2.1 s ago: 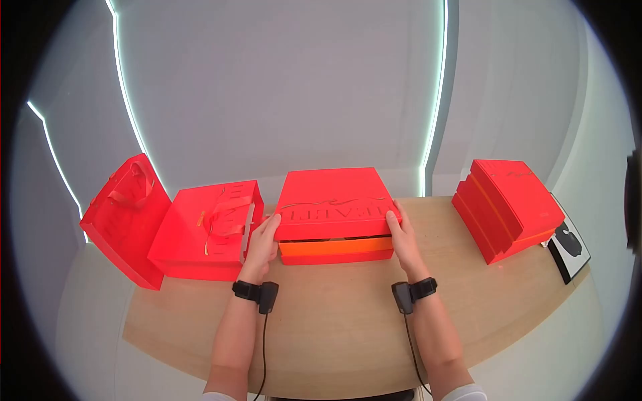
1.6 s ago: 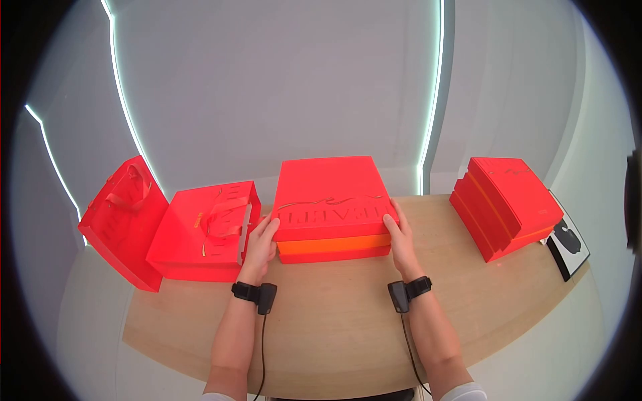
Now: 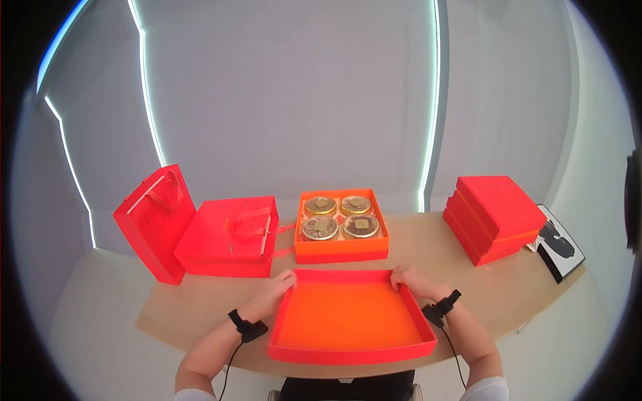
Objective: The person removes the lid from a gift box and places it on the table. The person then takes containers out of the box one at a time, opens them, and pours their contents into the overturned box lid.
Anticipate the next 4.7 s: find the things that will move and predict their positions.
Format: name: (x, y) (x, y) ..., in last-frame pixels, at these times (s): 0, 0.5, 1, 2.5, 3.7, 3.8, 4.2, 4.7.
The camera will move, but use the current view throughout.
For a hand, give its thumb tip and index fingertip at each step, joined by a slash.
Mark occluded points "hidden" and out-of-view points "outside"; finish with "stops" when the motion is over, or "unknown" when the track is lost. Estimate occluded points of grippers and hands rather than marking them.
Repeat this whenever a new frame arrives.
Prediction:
left hand: (291, 296)/(293, 289) (293, 291)/(298, 283) (292, 279)/(297, 275) (288, 302)/(301, 300) (289, 292)/(296, 292) (291, 294)/(298, 294) (289, 309)/(302, 292) (299, 300)/(302, 293)
right hand: (400, 286)/(401, 288) (394, 274)/(394, 276) (393, 269)/(388, 271) (374, 287)/(369, 287) stops

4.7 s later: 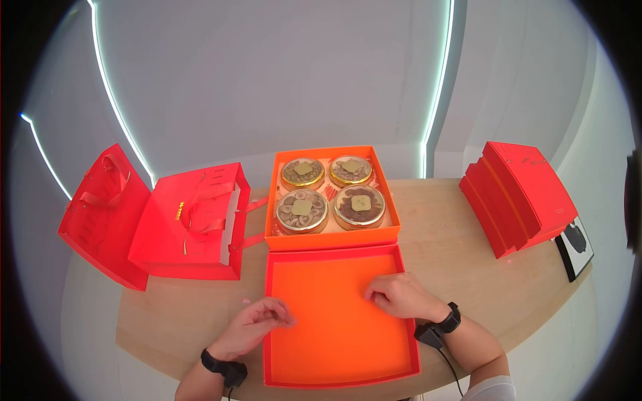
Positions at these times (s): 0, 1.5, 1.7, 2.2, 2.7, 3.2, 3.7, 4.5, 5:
round gold container of dark brown slices: (359, 209) (359, 209) (359, 209) (355, 206) (360, 192) (319, 304) (318, 298) stops
clear round lid with gold rim: (360, 204) (360, 204) (360, 204) (355, 203) (355, 189) (314, 308) (308, 286) (420, 288) (449, 263)
bunch of dark brown dried slices: (360, 207) (360, 207) (360, 207) (353, 204) (338, 250) (319, 304) (318, 297) stops
right hand: (380, 296)/(373, 295) (382, 294)/(371, 291) (375, 249)/(366, 224) (339, 226)/(348, 179) (346, 217)/(348, 170) (326, 334)/(294, 289) (315, 320)/(303, 249) (445, 286)/(409, 255) (479, 249)/(446, 238)

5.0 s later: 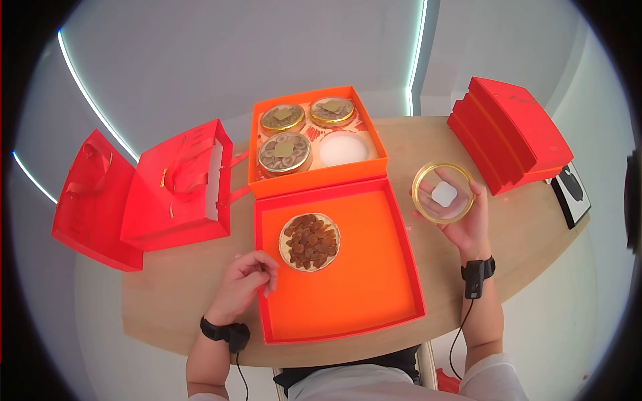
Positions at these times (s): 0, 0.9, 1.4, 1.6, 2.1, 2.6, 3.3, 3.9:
round gold container of dark brown slices: (310, 243) (310, 243) (310, 243) (286, 228) stops
clear round lid with gold rim: (443, 193) (454, 209) stops
round gold container of pale round slices: (285, 155) (285, 155) (285, 155) (285, 155) (280, 153) (284, 146) (333, 277) (327, 280)
clear round lid with silver rim: (284, 151) (284, 151) (284, 151) (284, 151) (279, 150) (283, 140) (334, 280) (332, 282)
bunch of dark brown dried slices: (310, 242) (310, 242) (310, 242) (286, 227) stops
bunch of pale round dried slices: (284, 153) (284, 153) (284, 153) (284, 153) (278, 152) (282, 143) (332, 281) (331, 282)
right hand: (474, 178)/(437, 169) (464, 203)/(473, 188) (361, 283)/(355, 272) (341, 274)/(330, 262) (264, 168)/(278, 125) (269, 171)/(280, 124) (335, 314)/(308, 262) (330, 322)/(309, 262)

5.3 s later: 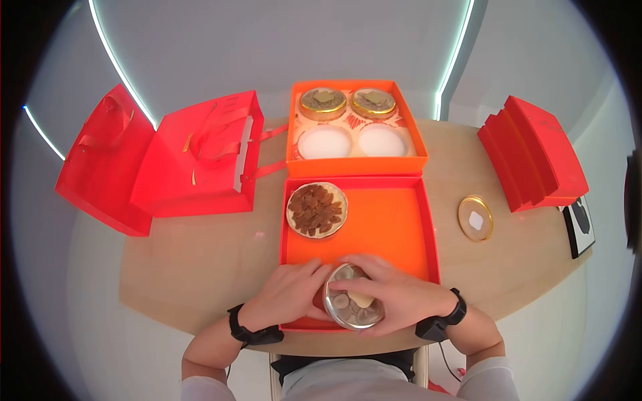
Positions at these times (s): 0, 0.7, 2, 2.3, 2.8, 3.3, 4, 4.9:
round gold container of pale round slices: (348, 293) (355, 294) (359, 260) (352, 249) (374, 231) (384, 230) (390, 222) (228, 247)
clear round lid with silver rim: (356, 297) (360, 277) (406, 241) (407, 234) (431, 210) (429, 212) (432, 205) (495, 204)
bunch of pale round dried slices: (354, 298) (357, 293) (355, 254) (350, 249) (376, 252) (382, 263) stops
left hand: (334, 316)/(332, 270) (334, 315)/(331, 272) (346, 276)/(338, 229) (341, 244)/(333, 222) (366, 229)/(364, 195) (373, 237)/(389, 204) (360, 242)/(394, 204) (215, 251)/(212, 242)
right hand: (364, 330)/(337, 285) (363, 321)/(348, 257) (404, 269)/(397, 218) (404, 260)/(400, 211) (427, 231)/(427, 187) (426, 231)/(425, 189) (438, 220)/(428, 185) (500, 201)/(502, 191)

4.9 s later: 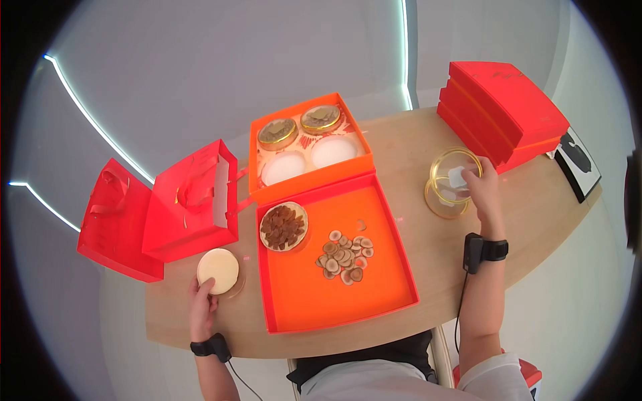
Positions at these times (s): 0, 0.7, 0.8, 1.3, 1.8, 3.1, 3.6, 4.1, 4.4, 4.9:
round gold container of dark brown slices: (284, 228) (284, 228) (284, 228) (286, 227) (335, 245) (324, 233) (327, 226) (332, 216) (331, 215) (324, 253)
clear round lid with silver rim: (456, 175) (448, 195) stops
bunch of dark brown dried slices: (282, 227) (282, 227) (282, 227) (284, 225) (336, 242) (335, 268) stops
left hand: (210, 278)/(209, 272) (212, 268)/(207, 270) (230, 263)/(225, 264) (285, 255)/(279, 250) (322, 280)/(318, 278) (298, 262)/(310, 241) (303, 266)/(307, 234) (307, 267)/(316, 245) (306, 263)/(317, 254) (305, 264)/(309, 273)
right hand: (464, 170)/(466, 160) (455, 170)/(459, 158) (439, 174)/(439, 162) (409, 193)/(405, 183) (362, 240)/(359, 213) (362, 250)/(350, 222) (365, 245)/(355, 216) (364, 240)/(361, 204) (362, 239)/(364, 197) (356, 252)/(348, 217)

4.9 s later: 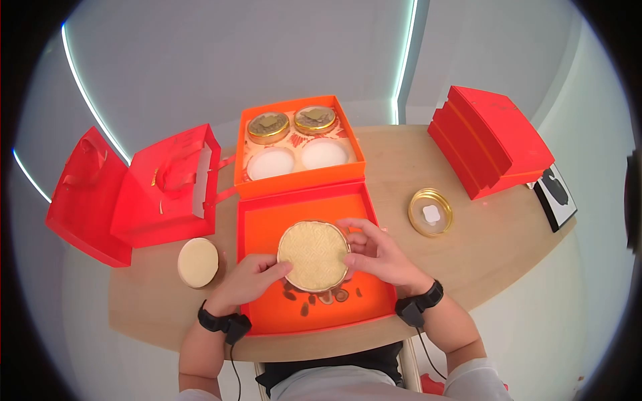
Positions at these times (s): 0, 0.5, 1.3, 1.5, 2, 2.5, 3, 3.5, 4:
round gold container of dark brown slices: (314, 257) (243, 240) (167, 275) stops
left hand: (289, 266)/(291, 276) (217, 255)/(224, 268) (139, 293)/(146, 301) (131, 273)/(143, 270) (251, 185)/(266, 189) (303, 231)/(314, 238) (284, 155)/(281, 148) (287, 137)/(269, 111) (285, 135)/(271, 111)
right hand: (346, 258)/(339, 222) (353, 240)/(349, 217) (360, 232)/(356, 216) (359, 231)/(356, 215) (364, 225)/(362, 210) (362, 225)/(360, 213) (363, 225)/(360, 213) (362, 228)/(360, 215) (362, 230)/(360, 218)

